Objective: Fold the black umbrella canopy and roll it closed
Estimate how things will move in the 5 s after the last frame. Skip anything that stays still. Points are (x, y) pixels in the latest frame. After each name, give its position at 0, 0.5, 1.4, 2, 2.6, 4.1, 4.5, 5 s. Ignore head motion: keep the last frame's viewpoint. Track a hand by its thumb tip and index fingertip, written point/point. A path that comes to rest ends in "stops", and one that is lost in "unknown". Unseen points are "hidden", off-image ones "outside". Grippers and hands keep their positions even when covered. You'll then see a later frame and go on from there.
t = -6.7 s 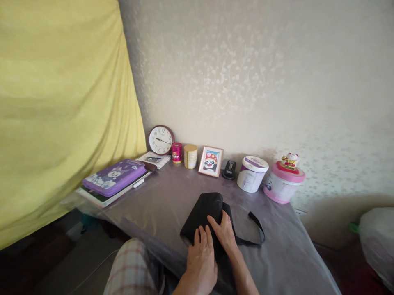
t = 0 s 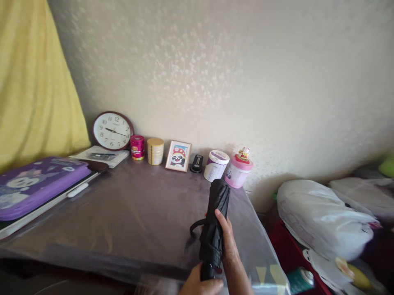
black folding umbrella: (214, 226) (216, 224) (215, 228) (214, 228) (214, 225) (203, 238) (200, 238) (192, 233)
left hand: (220, 282)/(219, 273) (207, 267)/(200, 246) (207, 268)/(197, 238) (197, 273)/(196, 238) (209, 267)/(199, 227) (213, 247)/(210, 230) (208, 246)/(207, 236) (199, 237)/(197, 230)
right hand: (218, 212)/(211, 213) (219, 209)/(220, 207) (216, 211)/(217, 209) (214, 210)/(215, 212) (216, 210)/(218, 211) (208, 212)/(221, 201) (203, 216)/(206, 226) (209, 219)/(205, 215)

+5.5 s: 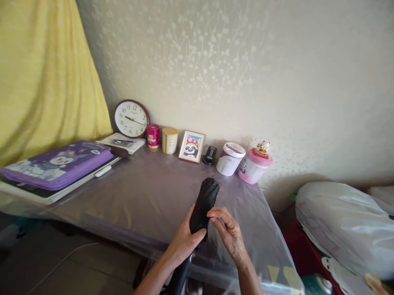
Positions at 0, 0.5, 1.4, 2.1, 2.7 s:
black folding umbrella: (199, 220) (204, 220) (212, 221) (191, 213) (191, 209)
left hand: (204, 227)/(201, 203) (206, 236)/(201, 208) (205, 252)/(195, 214) (178, 244)/(183, 213) (177, 236)/(182, 211)
right hand: (213, 218)/(207, 217) (206, 217)/(201, 214) (224, 193)/(224, 193) (205, 198)/(201, 192) (201, 202)/(195, 200)

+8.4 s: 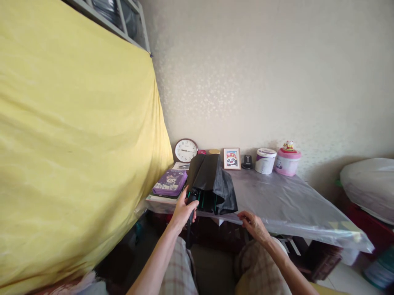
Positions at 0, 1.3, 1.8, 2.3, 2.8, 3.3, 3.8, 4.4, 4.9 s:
black folding umbrella: (208, 186) (228, 166) (235, 176) (230, 179) (229, 190) (231, 190) (232, 190) (234, 190) (230, 189)
left hand: (198, 201)/(189, 185) (213, 176)/(207, 179) (224, 189)/(220, 189) (230, 195)/(222, 194) (227, 205)/(219, 192) (229, 206)/(221, 193) (228, 208)/(219, 194) (234, 214)/(228, 196) (235, 216)/(224, 197)
right hand: (243, 218)/(239, 219) (200, 199)/(196, 200) unknown

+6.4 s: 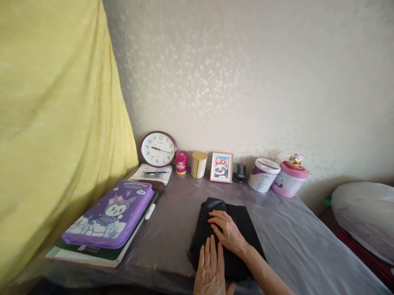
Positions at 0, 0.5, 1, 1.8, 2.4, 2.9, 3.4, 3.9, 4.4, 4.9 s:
left hand: (225, 286)/(220, 244) (232, 282)/(221, 244) (229, 285)/(221, 245) (219, 267)/(219, 238) (216, 266)/(217, 237) (215, 267)/(214, 244) (215, 252)/(218, 263) (218, 257)/(218, 239) (219, 259)/(220, 239) (215, 259)/(215, 239)
right hand: (213, 224)/(207, 223) (210, 210)/(206, 206) (209, 213)/(204, 213) (240, 217)/(241, 216) (227, 214)/(224, 211) (210, 213)/(210, 209) (208, 214)/(206, 210) (209, 221)/(203, 221) (212, 206)/(207, 201) (211, 213)/(206, 209)

